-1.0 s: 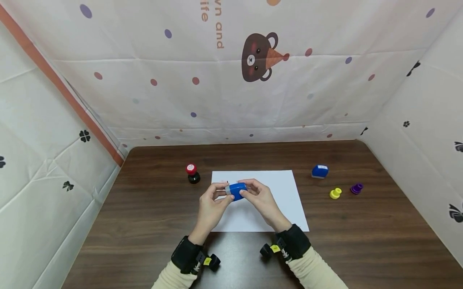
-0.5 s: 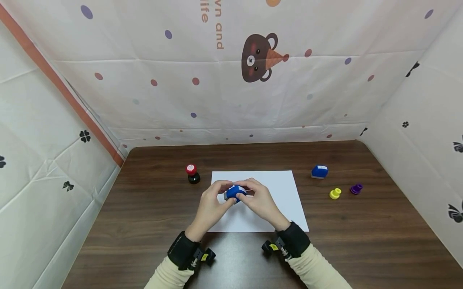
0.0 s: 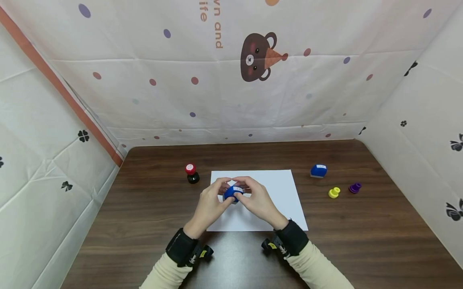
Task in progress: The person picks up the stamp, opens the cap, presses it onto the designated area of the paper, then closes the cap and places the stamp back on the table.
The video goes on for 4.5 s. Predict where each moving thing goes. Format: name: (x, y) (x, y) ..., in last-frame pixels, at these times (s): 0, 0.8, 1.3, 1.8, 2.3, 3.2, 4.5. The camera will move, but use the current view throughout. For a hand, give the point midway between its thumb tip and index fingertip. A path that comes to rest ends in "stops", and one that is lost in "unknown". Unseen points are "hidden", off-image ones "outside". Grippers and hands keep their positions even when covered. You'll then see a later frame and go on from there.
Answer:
blue rectangular stamp: (232, 193) (195, 188) (182, 188) stops
blue rectangular stamp: (318, 171) (318, 171) (318, 171) (318, 171) (317, 170) (315, 170) (283, 173)
translucent gray stamp cap: (316, 177) (316, 177) hidden hidden hidden hidden (277, 177)
left hand: (233, 191) (193, 189) (179, 188) (178, 189) (177, 186) (190, 186) (223, 192)
right hand: (235, 188) (265, 182) (296, 173) (312, 167) (318, 167) (319, 169) (284, 171)

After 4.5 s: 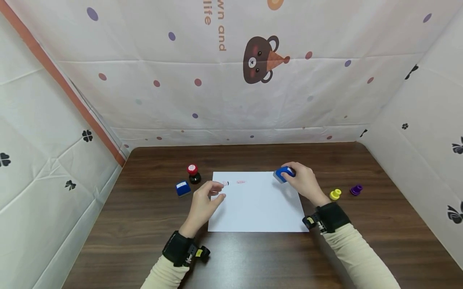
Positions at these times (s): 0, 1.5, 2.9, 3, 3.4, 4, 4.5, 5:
blue rectangular stamp: (284, 173) (249, 189) (258, 176) (258, 176) (255, 178) stops
translucent gray stamp cap: (279, 177) (240, 189) (221, 187) stops
left hand: (225, 192) (242, 188) (223, 189) stops
right hand: (286, 172) (252, 185) (257, 176) (257, 176) (255, 177) stops

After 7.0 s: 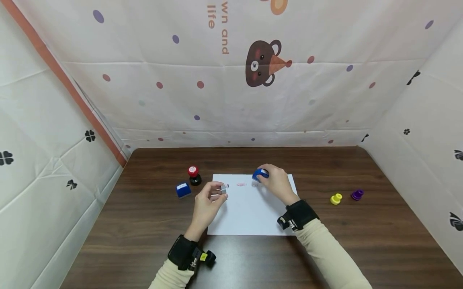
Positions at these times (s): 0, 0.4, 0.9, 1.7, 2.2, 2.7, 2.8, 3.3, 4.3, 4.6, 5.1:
blue rectangular stamp: (260, 174) (255, 178) (244, 188) (243, 191) (241, 191) (241, 193) (241, 193) (235, 198) (172, 182) (164, 183) (166, 186)
translucent gray stamp cap: (224, 189) (228, 189) (233, 190) (233, 190) (231, 191) (231, 193) (230, 194) (212, 192) (176, 188) (169, 188) (170, 192)
left hand: (226, 191) (232, 191) (235, 191) (235, 192) (234, 193) (235, 195) (235, 195) (235, 198) (169, 185) (159, 187) (161, 189)
right hand: (259, 174) (258, 175) (247, 184) (244, 186) (242, 187) (241, 189) (240, 190) (235, 194) (288, 194) (302, 194) (323, 190)

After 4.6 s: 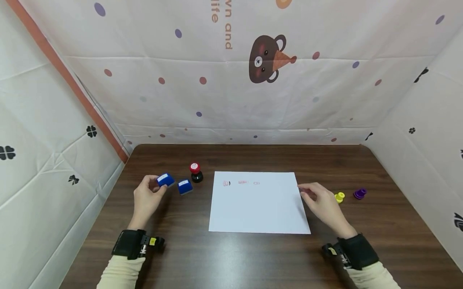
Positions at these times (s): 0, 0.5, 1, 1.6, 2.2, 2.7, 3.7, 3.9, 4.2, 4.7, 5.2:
small yellow stamp: (340, 197) (340, 197) (340, 197) (337, 197) (317, 191) (281, 188) (248, 191) (249, 192) (257, 188) (265, 181) (270, 179)
round yellow stamp cap: (339, 201) hidden hidden hidden (313, 192) (277, 188) (243, 191) (243, 192) (234, 189) (229, 190) (228, 191)
left hand: (161, 184) (162, 186) (160, 184) (166, 176) (189, 185) (207, 186) (246, 192) (245, 193) (237, 192) (232, 193) (231, 193)
right hand: (304, 192) (325, 189) (333, 192) (340, 195) (323, 192) (285, 190) (250, 193) (251, 193) (259, 190) (267, 182) (271, 180)

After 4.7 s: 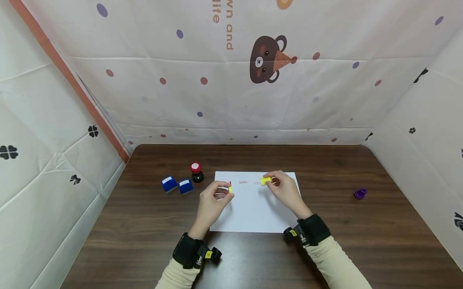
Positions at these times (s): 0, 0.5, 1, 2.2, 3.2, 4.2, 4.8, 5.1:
small yellow stamp: (265, 181) (271, 178) (271, 179) (270, 180) (272, 180) (265, 181) (249, 191) (248, 191)
round yellow stamp cap: (230, 189) (229, 190) (229, 189) (229, 190) (226, 190) (236, 190) (242, 191) (242, 191)
left hand: (233, 192) (232, 192) (231, 192) (232, 192) (229, 193) (239, 193) (244, 193) (245, 194)
right hand: (268, 182) (272, 180) (272, 180) (271, 180) (274, 180) (267, 183) (250, 192) (249, 193)

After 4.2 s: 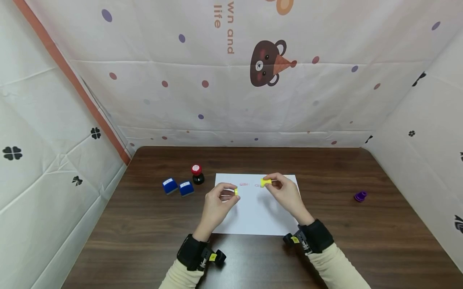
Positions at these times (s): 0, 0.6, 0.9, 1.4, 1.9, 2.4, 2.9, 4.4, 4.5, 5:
small yellow stamp: (265, 182) (250, 192) (248, 193) (246, 194) (245, 196) (241, 197) (218, 196) (176, 199) stops
round yellow stamp cap: (236, 192) (242, 193) (242, 193) (241, 194) (240, 198) (240, 201) (218, 199) (177, 202) stops
left hand: (239, 194) (244, 195) (245, 195) (244, 196) (244, 199) (244, 201) (220, 199) (175, 202) (175, 201) (172, 197)
right hand: (267, 184) (250, 194) (249, 195) (247, 195) (246, 198) (245, 195) (265, 194) (355, 188) (358, 189) (366, 193)

